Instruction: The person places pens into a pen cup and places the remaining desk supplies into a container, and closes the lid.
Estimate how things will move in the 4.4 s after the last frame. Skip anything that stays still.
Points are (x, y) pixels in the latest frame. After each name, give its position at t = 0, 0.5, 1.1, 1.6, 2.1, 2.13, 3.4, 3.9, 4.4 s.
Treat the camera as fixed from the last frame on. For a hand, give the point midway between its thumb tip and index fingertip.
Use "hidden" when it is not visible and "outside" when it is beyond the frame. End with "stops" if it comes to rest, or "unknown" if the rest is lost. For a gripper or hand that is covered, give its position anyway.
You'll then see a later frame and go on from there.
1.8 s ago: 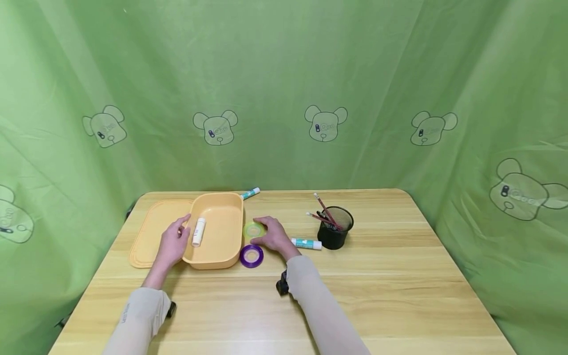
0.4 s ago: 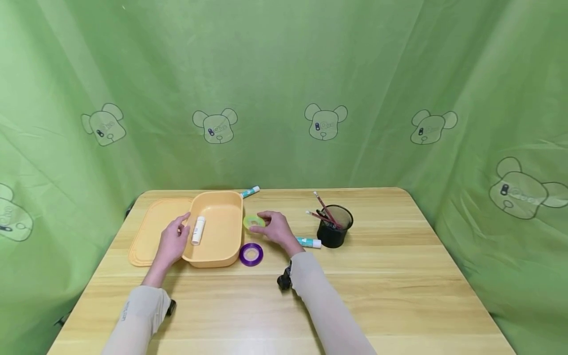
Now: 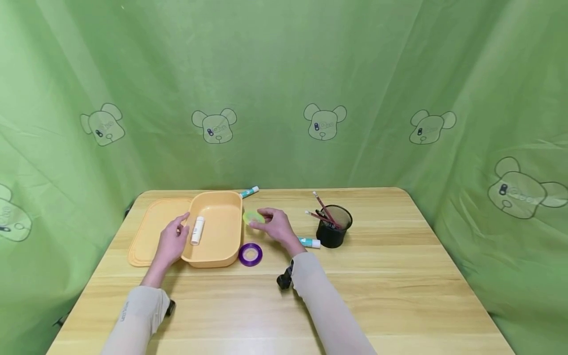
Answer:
light green tape roll: (253, 220) (249, 216) (228, 222) (209, 235) (202, 240) (201, 240) (200, 248) stops
right hand: (268, 216) (263, 213) (242, 220) (224, 232) (216, 238) (216, 238) (215, 247) stops

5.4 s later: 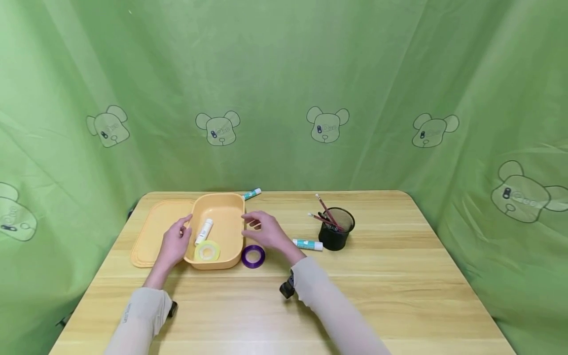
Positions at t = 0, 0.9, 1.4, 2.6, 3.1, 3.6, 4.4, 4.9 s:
purple tape roll: (253, 256) (253, 256) (253, 256) (253, 253) (257, 244) (251, 235) (221, 240) (218, 244)
right hand: (257, 224) (268, 245) (266, 249) (267, 250) (271, 243) (265, 234) (236, 239) (232, 243)

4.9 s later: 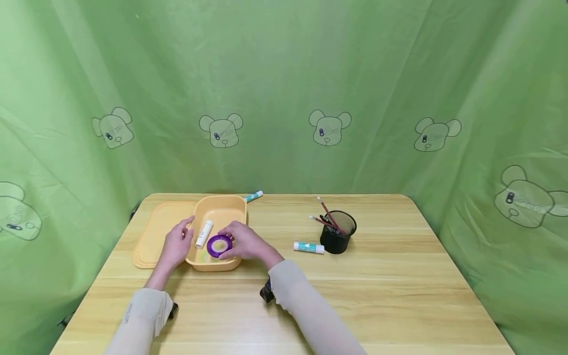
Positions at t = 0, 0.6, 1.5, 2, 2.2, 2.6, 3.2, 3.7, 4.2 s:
right hand: (234, 245) (233, 248) (232, 251) (231, 250) (231, 250) (230, 246) (254, 234) (289, 233) (310, 240)

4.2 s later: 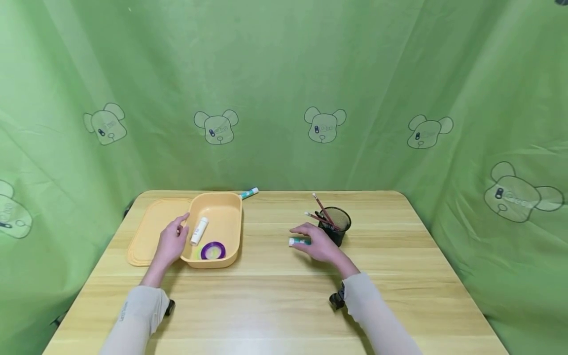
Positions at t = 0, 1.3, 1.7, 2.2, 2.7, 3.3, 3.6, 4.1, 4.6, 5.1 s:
teal and white glue stick: (304, 242) (293, 238) (289, 234) (282, 230) (266, 224) (236, 220) (222, 219) (210, 221) (209, 225) (214, 229)
right hand: (305, 236) (301, 234) (298, 227) (293, 221) (279, 215) (250, 211) (239, 210) (225, 212) (226, 216) (233, 218)

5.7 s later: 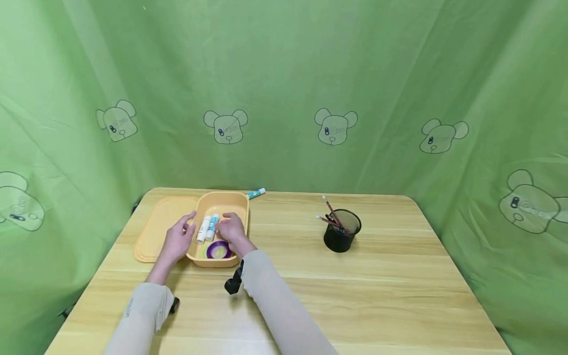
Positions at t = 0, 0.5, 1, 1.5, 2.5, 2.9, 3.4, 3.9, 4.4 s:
teal and white glue stick: (256, 193) (256, 193) (256, 193) (254, 196) (257, 200) (262, 197) (265, 198) (269, 201) (272, 199)
right hand: (234, 219) (243, 196) (268, 194) (267, 198) (271, 203) (273, 205) (278, 201) (283, 200) (285, 197)

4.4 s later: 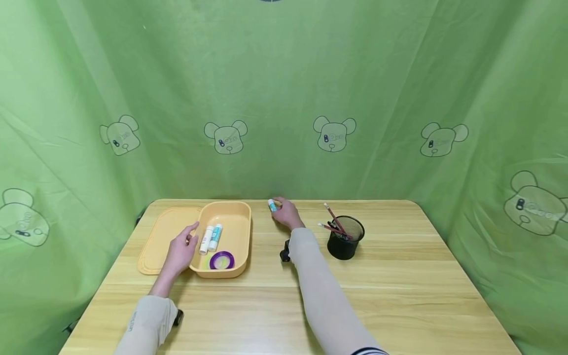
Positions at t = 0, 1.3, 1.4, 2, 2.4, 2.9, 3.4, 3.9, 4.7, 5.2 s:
teal and white glue stick: (273, 207) (272, 204) (270, 204) (264, 207) (254, 211) (234, 218) (222, 221) (217, 227) (225, 234) (223, 234)
right hand: (287, 205) (288, 200) (286, 200) (279, 203) (270, 207) (250, 214) (237, 218) (232, 226) (245, 230) (244, 230)

